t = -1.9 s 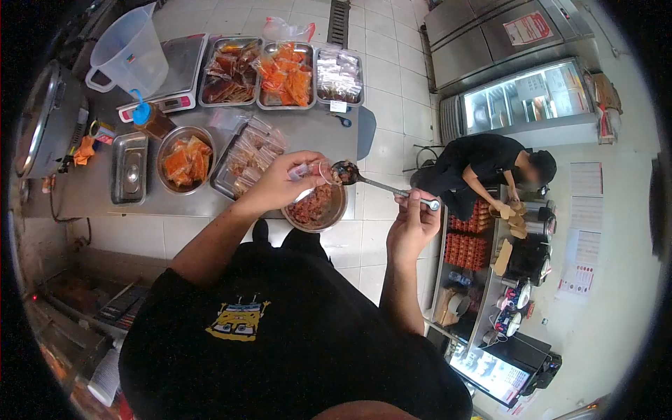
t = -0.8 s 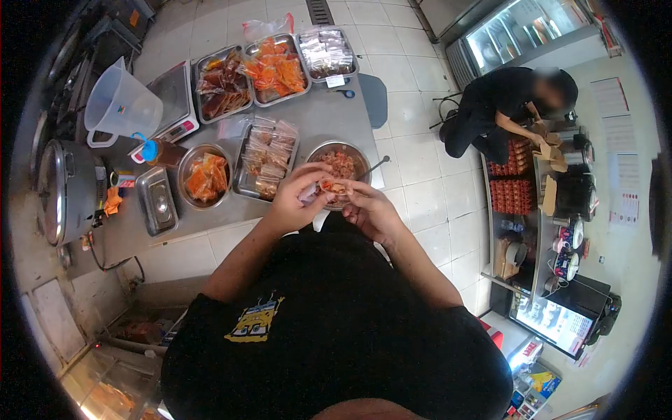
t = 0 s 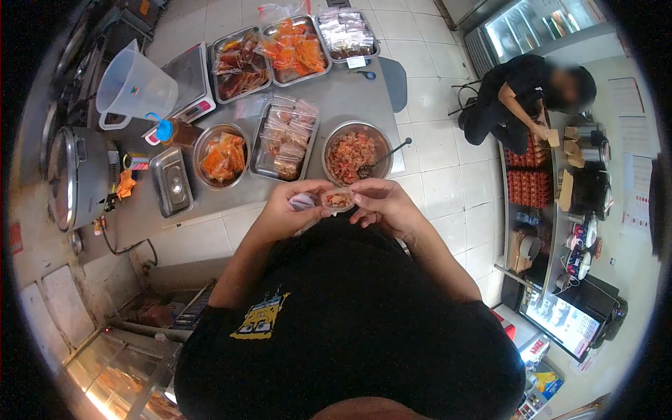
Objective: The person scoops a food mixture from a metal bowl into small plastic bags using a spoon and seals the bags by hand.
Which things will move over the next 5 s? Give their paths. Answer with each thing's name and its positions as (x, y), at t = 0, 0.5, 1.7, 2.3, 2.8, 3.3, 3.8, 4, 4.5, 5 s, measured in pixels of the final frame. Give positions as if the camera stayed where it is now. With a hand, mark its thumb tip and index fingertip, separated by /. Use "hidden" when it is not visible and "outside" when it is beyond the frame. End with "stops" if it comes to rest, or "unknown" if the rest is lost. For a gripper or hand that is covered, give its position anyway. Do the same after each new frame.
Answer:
small clear zip bag: (337, 199) (341, 205) (342, 179) (298, 216) (326, 213) (291, 246) (262, 214) (271, 179) (269, 152) hidden
bunch of empty plastic bags: (302, 201) (302, 194) (310, 154) (260, 212) (285, 214) (267, 256) (223, 254) (211, 263) (259, 192) (263, 186)
left hand: (326, 210)/(330, 188) (329, 204)/(331, 187) (325, 160)/(324, 162) (290, 205)/(287, 199) (304, 209)/(303, 204) (282, 248)/(278, 243) (233, 240)/(229, 234) (221, 249)/(216, 245) (268, 188)/(264, 185) (275, 152)/(268, 147)
right hand: (356, 194)/(350, 191) (352, 208)/(354, 204) (347, 182)/(350, 174) (311, 220)/(309, 210) (341, 203)/(337, 195) (301, 239)/(299, 234) (270, 205)/(269, 203) (260, 171)/(262, 167) (275, 142)/(278, 137) (276, 117)/(271, 100)

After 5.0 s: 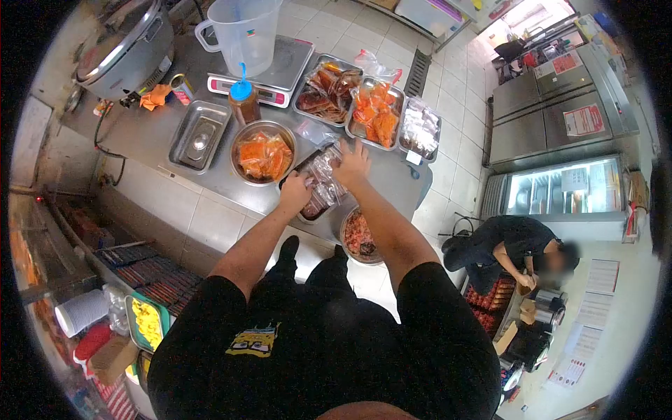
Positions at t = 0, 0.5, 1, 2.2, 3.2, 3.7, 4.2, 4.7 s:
small clear zip bag: hidden hidden hidden hidden (360, 288) (358, 291) (327, 286) (317, 266)
bunch of empty plastic bags: (294, 209) (303, 208) (313, 207) (317, 277) (343, 298) (348, 299) hidden hidden
left hand: (312, 185)/(309, 177) (321, 177)/(316, 167) (326, 211)/(328, 195) (335, 275)/(352, 253) (354, 300)/(352, 297) (358, 303)/(356, 295) (321, 294)/(312, 285) (306, 271)/(298, 252)
right hand: (335, 159)/(341, 142) (338, 160)/(347, 149) (325, 219)/(328, 204) (340, 272)/(336, 261) (356, 303)/(361, 305) (363, 303)/(363, 298) (326, 291)/(323, 285) (322, 257)/(328, 257)

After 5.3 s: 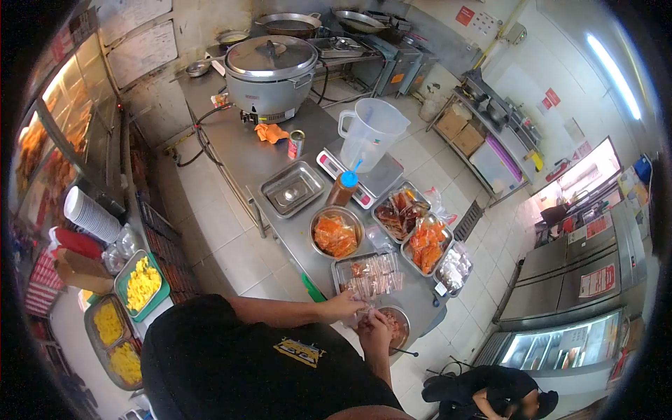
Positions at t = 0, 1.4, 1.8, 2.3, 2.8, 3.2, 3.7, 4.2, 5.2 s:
long metal spoon: (405, 352) (405, 352) (405, 352) (405, 352) (395, 347) (389, 350) (394, 354) (395, 359) (421, 361)
small clear zip bag: (363, 314) (371, 343) (372, 342) (369, 347) (364, 322) (367, 325) (371, 322) (366, 319) (406, 336)
bunch of empty plastic bags: hidden (364, 317) (372, 322) (361, 331) (354, 314) (358, 316) (362, 314) (358, 311) (400, 327)
left hand: (369, 304)/(369, 309) (372, 334)/(366, 332) (375, 339)/(379, 336) (368, 348)/(364, 347) (365, 324)/(365, 323) (369, 323)/(369, 322) (372, 323)/(373, 324) (365, 320)/(366, 318) (408, 335)/(410, 333)
right hand: (371, 314)/(368, 312) (379, 344)/(378, 343) (374, 353)/(377, 350) (369, 358)/(377, 351) (408, 346)/(408, 346) (392, 360)/(391, 356) (400, 358)/(400, 358) (407, 365)/(405, 365) (430, 374)/(430, 373)

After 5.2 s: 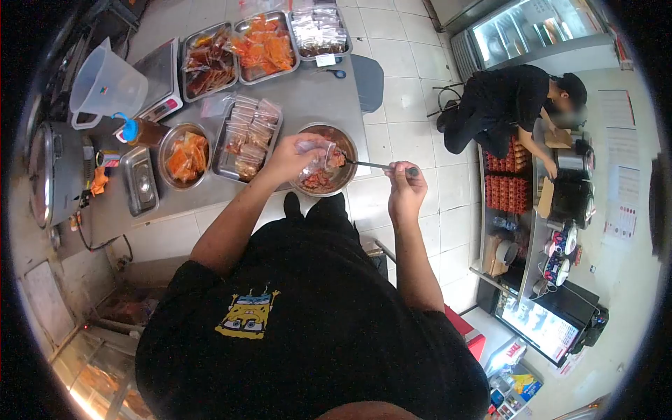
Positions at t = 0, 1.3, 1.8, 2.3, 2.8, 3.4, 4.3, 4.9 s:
long metal spoon: (371, 165) (366, 149) (366, 154) (380, 152) (267, 169) stops
small clear zip bag: (324, 155) (319, 121) (315, 123) (304, 133) (295, 152) (306, 199) (249, 243) (223, 227)
bunch of empty plastic bags: (308, 155) (294, 140) (283, 141) (274, 148) (267, 160) (275, 205) (223, 241) (193, 226)
left hand: (324, 153)/(326, 146) (314, 128)/(323, 109) (305, 135)/(314, 106) (302, 149)/(304, 118) (291, 165)/(288, 142) (296, 208)/(301, 187) (239, 242)/(238, 232) (205, 218)/(202, 220)
right hand: (400, 164)/(399, 164) (392, 192)/(398, 198) (396, 208)/(402, 216) (430, 185)/(429, 184) (372, 169)/(388, 163) (321, 200)/(316, 197) (257, 239)/(262, 239) (231, 223)/(222, 203)

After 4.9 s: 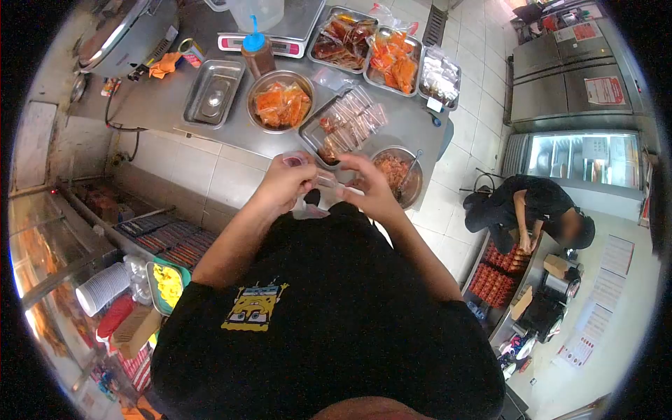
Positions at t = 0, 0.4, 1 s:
small clear zip bag: (329, 187) (344, 168) (348, 159)
bunch of empty plastic bags: (298, 168) (311, 153) (329, 142)
left hand: (317, 168)/(312, 168) (339, 167)/(338, 154) (350, 140)/(350, 133)
right hand: (339, 188)/(340, 166) (355, 166)/(350, 157) (359, 158)/(353, 160)

